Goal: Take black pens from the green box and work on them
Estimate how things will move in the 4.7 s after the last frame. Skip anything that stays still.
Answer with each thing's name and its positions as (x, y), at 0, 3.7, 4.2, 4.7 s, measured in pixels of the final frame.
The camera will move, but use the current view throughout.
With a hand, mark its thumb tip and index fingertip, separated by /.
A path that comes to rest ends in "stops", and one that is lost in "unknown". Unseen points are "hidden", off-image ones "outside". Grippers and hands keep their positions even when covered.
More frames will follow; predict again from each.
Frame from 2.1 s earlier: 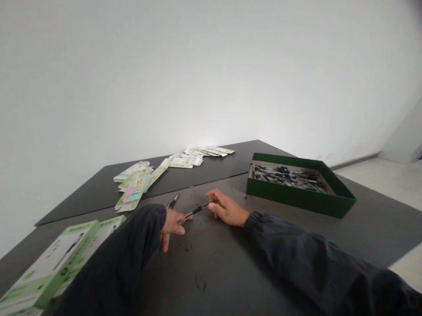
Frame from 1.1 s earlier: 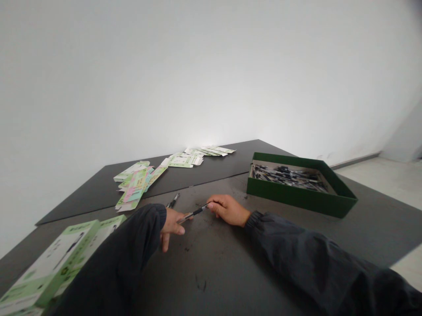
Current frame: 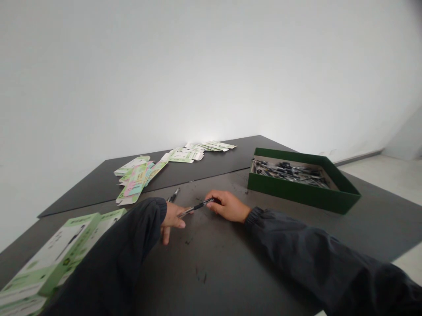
black pen with clear barrel: (197, 207) (194, 201) stops
right hand: (209, 206)/(207, 205) (200, 188)/(195, 196) (199, 189)/(193, 196) (199, 191)/(191, 196)

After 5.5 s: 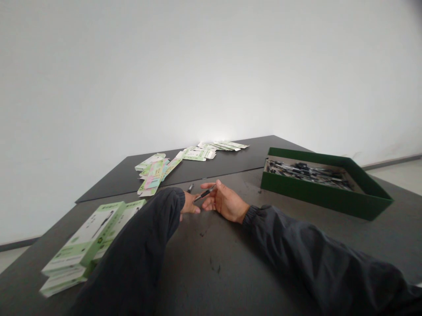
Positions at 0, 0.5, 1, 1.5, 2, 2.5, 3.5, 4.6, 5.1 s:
left hand: (199, 212)/(204, 192) (197, 212)/(198, 197) (196, 214)/(198, 197) (195, 211)/(198, 197) (195, 212)/(197, 199) stops
right hand: (218, 182)/(204, 188) (217, 183)/(215, 188) (214, 186)/(213, 189) (215, 185)/(212, 184) (214, 187)/(211, 187) (212, 188)/(212, 190) (210, 191)/(209, 192) stops

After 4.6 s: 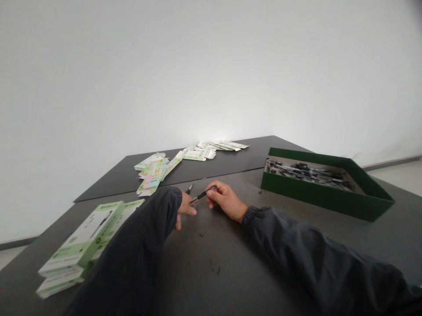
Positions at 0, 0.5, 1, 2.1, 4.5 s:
right hand: (208, 193)/(208, 192) (209, 194)/(206, 191) (209, 194)/(206, 192) (209, 192)/(203, 191) (208, 194)/(200, 197)

